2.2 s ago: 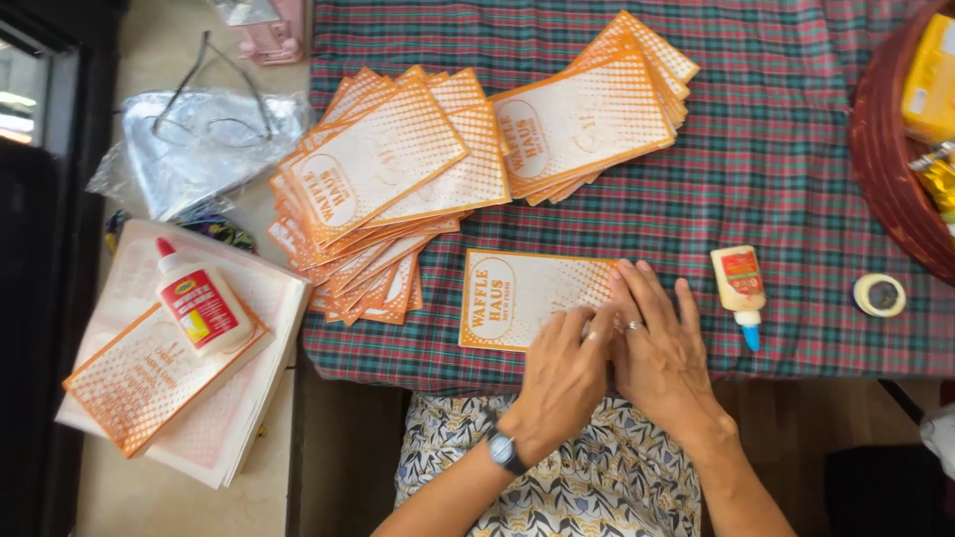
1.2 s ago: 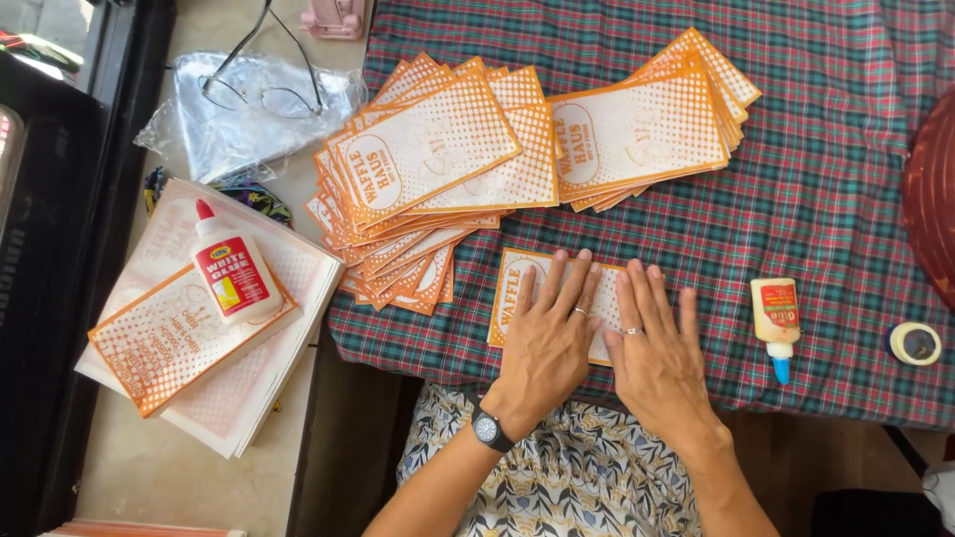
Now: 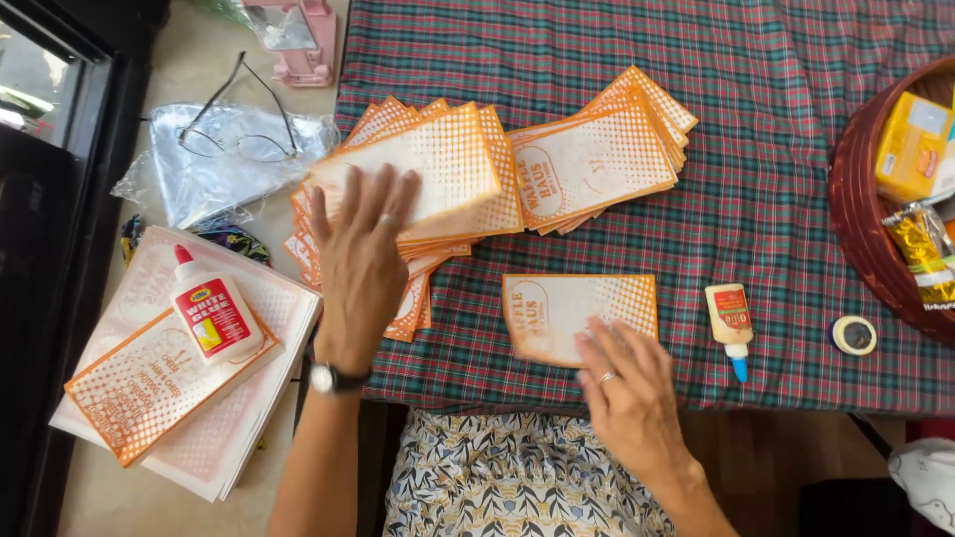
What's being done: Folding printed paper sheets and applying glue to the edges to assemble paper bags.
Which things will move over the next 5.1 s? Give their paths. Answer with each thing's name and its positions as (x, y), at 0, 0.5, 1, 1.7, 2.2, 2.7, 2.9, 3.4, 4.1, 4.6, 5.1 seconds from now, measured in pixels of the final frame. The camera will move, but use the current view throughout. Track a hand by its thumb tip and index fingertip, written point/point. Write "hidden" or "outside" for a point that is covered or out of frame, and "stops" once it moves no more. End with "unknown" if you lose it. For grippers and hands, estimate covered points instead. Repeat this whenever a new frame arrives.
orange and white Waffle Haus paper bag: (406, 172) (428, 196) stops
orange and white Waffle Haus folded paper sheet: (580, 318) (588, 325) (581, 327) (579, 279) (594, 296) (604, 297) (590, 297) (594, 297) (594, 294) (602, 302) (602, 304)
left hand: (376, 241)/(413, 176) (566, 361)/(571, 323) (658, 457)/(650, 451) (584, 348)/(605, 307) (574, 361)/(594, 350) (565, 363)/(567, 337) (545, 362)/(544, 322) (515, 335)/(518, 303) (511, 349)/(524, 320) (521, 377)/(529, 325) (531, 402)/(532, 329)
right hand: (578, 375)/(581, 337) (694, 366)/(673, 325) (673, 348)/(657, 302) (641, 375)/(629, 331) (670, 350)/(640, 311) (659, 357)/(624, 328) (614, 379)/(602, 344) (563, 384)/(557, 364) (563, 380)/(558, 381) (580, 402)/(574, 385) (649, 407)/(652, 389)

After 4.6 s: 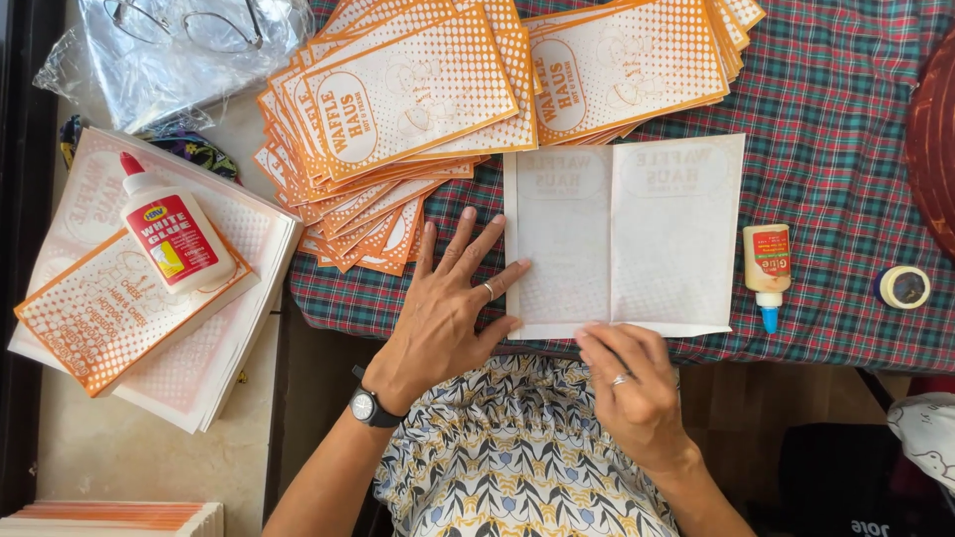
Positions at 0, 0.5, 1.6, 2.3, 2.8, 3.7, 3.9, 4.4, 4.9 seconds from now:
left hand: (519, 318)/(531, 261) (529, 345)/(535, 266) (523, 353)/(523, 339) (496, 320)/(508, 289) (499, 322)/(510, 294) (522, 345)/(520, 340) (522, 337)/(523, 332) (523, 330)/(515, 330) (521, 335)/(531, 327)
right hand: (583, 348)/(578, 330) (661, 357)/(666, 338) (591, 346)/(595, 331) (518, 357)/(515, 334) (511, 368)/(512, 338) (581, 348)/(587, 334) (587, 345)/(589, 333) (583, 334)/(593, 329) (581, 334)/(592, 330)

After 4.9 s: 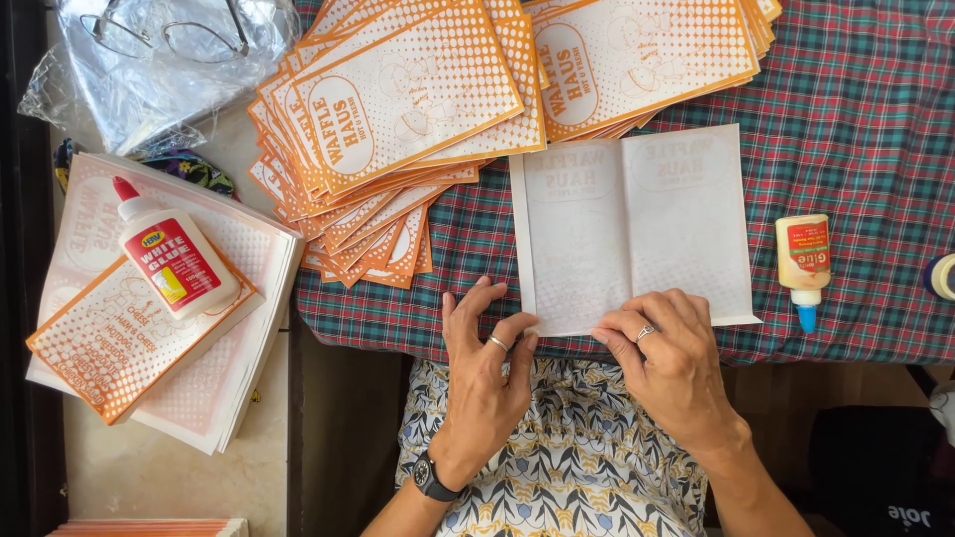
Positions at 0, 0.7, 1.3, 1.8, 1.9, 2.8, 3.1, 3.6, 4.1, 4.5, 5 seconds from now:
left hand: (529, 336)/(539, 327) (521, 330)/(522, 333) (519, 334)/(517, 327) (516, 335)/(517, 329) (514, 336)/(526, 334) (520, 359)/(525, 328) (535, 359)/(525, 325) (537, 328)/(526, 330) (542, 332)/(533, 335) (543, 334)/(532, 338) (554, 339)/(533, 334)
right hand: (593, 331)/(605, 327) (593, 325)/(607, 327) (594, 328)/(610, 329) (593, 326)/(611, 326) (592, 326)/(610, 326) (591, 325)/(611, 321) (590, 323)/(612, 321) (598, 319)/(636, 316) (594, 319)/(639, 314) (731, 296)/(747, 295) (714, 316)/(735, 318)

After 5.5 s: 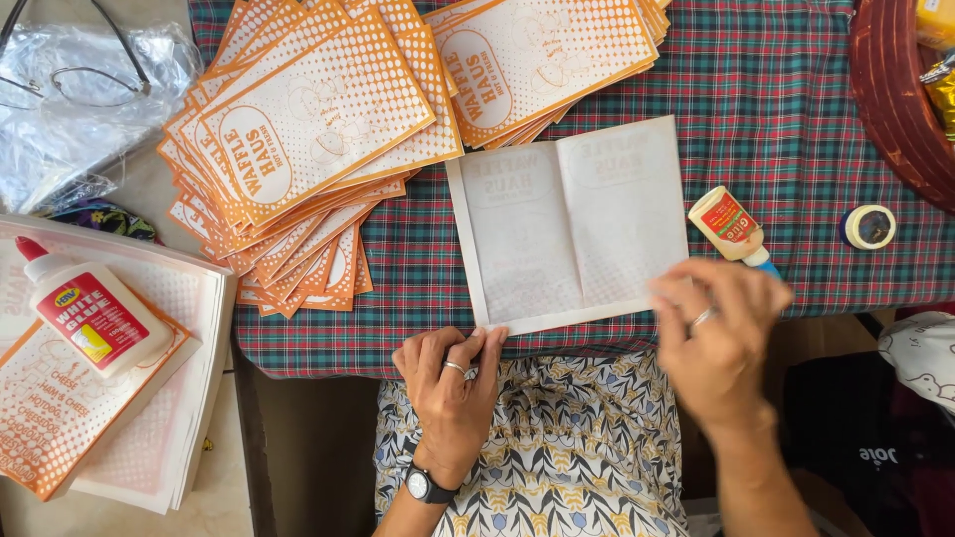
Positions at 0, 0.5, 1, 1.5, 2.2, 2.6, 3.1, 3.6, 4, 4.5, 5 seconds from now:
left hand: (505, 330)/(484, 338) (501, 328)/(486, 339) (505, 329)/(483, 345) (516, 350)/(549, 327) (510, 352)/(569, 319) (508, 349)/(570, 319) (512, 362)/(575, 321) (510, 363)/(586, 318) (505, 362)/(583, 318) (506, 364)/(581, 319) (503, 370)/(578, 323)
right hand: (658, 285)/(654, 290) (548, 316)/(568, 303) (602, 308)/(619, 304) (583, 323)/(593, 312) (595, 319)/(628, 320) (660, 311)/(663, 320) (669, 318)/(676, 320) (634, 305)/(676, 306) (716, 319)/(723, 313) (655, 349)/(680, 314) (724, 338)/(735, 307)

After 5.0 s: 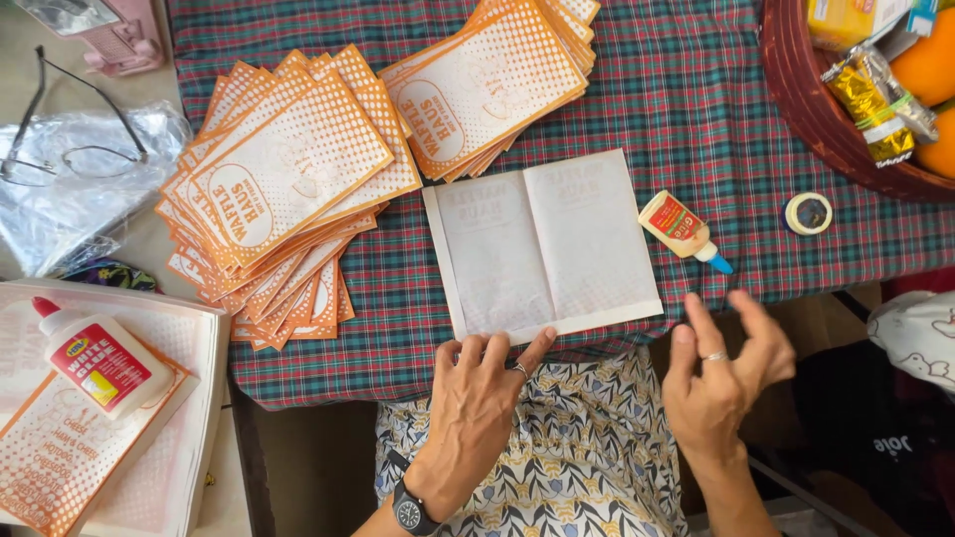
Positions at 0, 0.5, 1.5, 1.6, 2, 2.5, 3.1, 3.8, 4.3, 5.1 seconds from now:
orange and white Waffle Haus folded paper sheet: (542, 249) (506, 250) (527, 211) (527, 209) (523, 210) (520, 209) (519, 207) (523, 209) (522, 220) (519, 223)
small glue bottle with blue tip: (679, 228) (664, 218) (775, 250) (761, 257) (702, 218) (663, 208) (686, 251) (685, 298) (633, 309) (704, 226)
left hand: (486, 378)/(549, 325) (460, 310)/(510, 295) (577, 238)/(568, 188) (553, 242)/(584, 218) (582, 261)/(582, 236) (590, 275)/(579, 226) (596, 269)/(578, 224) (627, 258)/(582, 228) (575, 242)/(581, 227) (573, 240)/(573, 224)
right hand: (682, 324)/(690, 295) (636, 245)/(623, 217) (781, 252)/(812, 235) (765, 261)/(797, 247) (697, 217)/(733, 194) (658, 208)/(683, 188) (680, 249)/(705, 234) (666, 299)/(701, 285) (626, 312)/(649, 298) (711, 214)/(751, 203)

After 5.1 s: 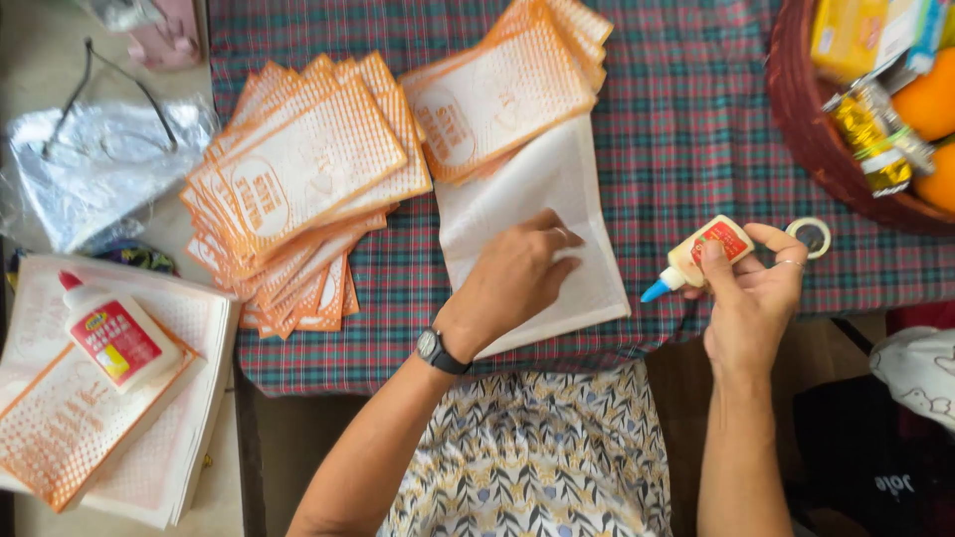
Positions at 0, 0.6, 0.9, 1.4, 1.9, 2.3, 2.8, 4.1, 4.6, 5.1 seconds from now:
orange and white Waffle Haus folded paper sheet: (525, 239) (534, 254) (538, 279) (539, 289) (539, 288) (535, 288) (532, 286) (530, 276) (554, 323) (553, 352)
left hand: (576, 258)/(577, 242) (577, 232)/(553, 175) (549, 289)/(570, 235) (540, 339)/(571, 309) (552, 332)/(579, 304) (579, 330)/(580, 301) (574, 329)/(575, 311) (474, 333)/(486, 326) (460, 322)/(470, 289) (461, 338)/(461, 318)
right hand: (711, 241)/(750, 233) (531, 330)/(539, 290) (648, 296)/(636, 300) (627, 303)/(618, 299) (630, 322)/(620, 308) (624, 312)/(614, 303) (619, 309)/(609, 301) (606, 313)/(598, 306) (652, 317)/(662, 290) (654, 324)/(663, 305)

